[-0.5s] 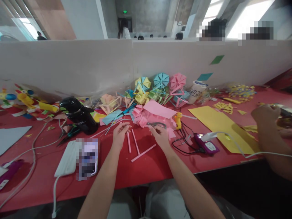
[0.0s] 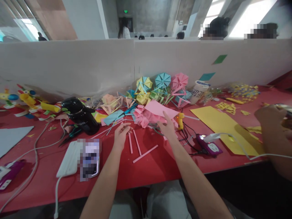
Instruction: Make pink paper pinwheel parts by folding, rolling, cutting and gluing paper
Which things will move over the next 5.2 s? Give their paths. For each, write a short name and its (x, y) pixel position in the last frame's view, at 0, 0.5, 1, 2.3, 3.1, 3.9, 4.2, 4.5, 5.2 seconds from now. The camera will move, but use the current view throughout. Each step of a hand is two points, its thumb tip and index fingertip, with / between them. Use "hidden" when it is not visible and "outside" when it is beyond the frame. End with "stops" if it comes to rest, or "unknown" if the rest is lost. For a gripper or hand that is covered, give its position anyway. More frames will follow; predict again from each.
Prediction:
large pink paper sheet: (161, 110) (140, 83) (114, 77) (115, 100) stops
long rolled pink paper stick: (146, 153) (146, 153) (146, 153) (146, 153) (146, 153) (148, 153) (143, 148) (139, 148) (137, 140)
short rolled pink paper stick: (130, 144) (130, 144) (130, 144) (130, 144) (130, 144) (130, 144) (130, 144) (130, 144) (133, 133)
left hand: (131, 126)/(131, 125) (131, 128)/(132, 126) (132, 127)/(133, 126) (134, 128)/(134, 126) (138, 128)/(136, 123) (145, 147)/(143, 143) (141, 151)/(141, 154) (140, 146)/(134, 140) (134, 139)/(133, 139)
right hand: (157, 121)/(159, 114) (145, 86)/(141, 86) (127, 80)/(125, 84) (146, 116)/(146, 110) (137, 133)/(135, 121) (148, 123)/(149, 124) stops

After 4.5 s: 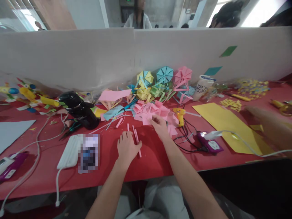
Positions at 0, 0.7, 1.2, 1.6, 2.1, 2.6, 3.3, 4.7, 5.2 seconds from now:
long rolled pink paper stick: (138, 143) (136, 136) (125, 130) (128, 128) (126, 127) (124, 129) (121, 132) stops
short rolled pink paper stick: (128, 129) (133, 129) (134, 133) (134, 133) (131, 133) (123, 126) (125, 131) stops
small pink paper square: (147, 119) (147, 120) (146, 120) (146, 121) (146, 121) (146, 122) (143, 125) stops
left hand: (139, 141)/(133, 136) (134, 135)/(133, 134) (125, 131)/(125, 131) (131, 134)/(130, 134) (129, 134)/(129, 132) (125, 134)/(128, 132) (135, 129)/(133, 129) (136, 127)/(134, 127) (134, 127)/(133, 128)
right hand: (149, 119)/(151, 119) (149, 119)/(150, 119) (148, 119)/(149, 119) (147, 120)/(148, 119) (147, 121)/(148, 120) (146, 121)/(147, 120) (144, 124)/(145, 123) stops

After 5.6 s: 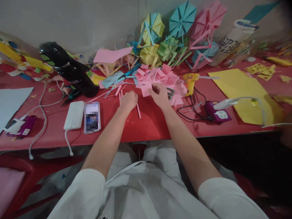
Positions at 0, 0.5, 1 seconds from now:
left hand: (135, 94)/(134, 96) (137, 96)/(134, 98) (138, 107)/(137, 112)

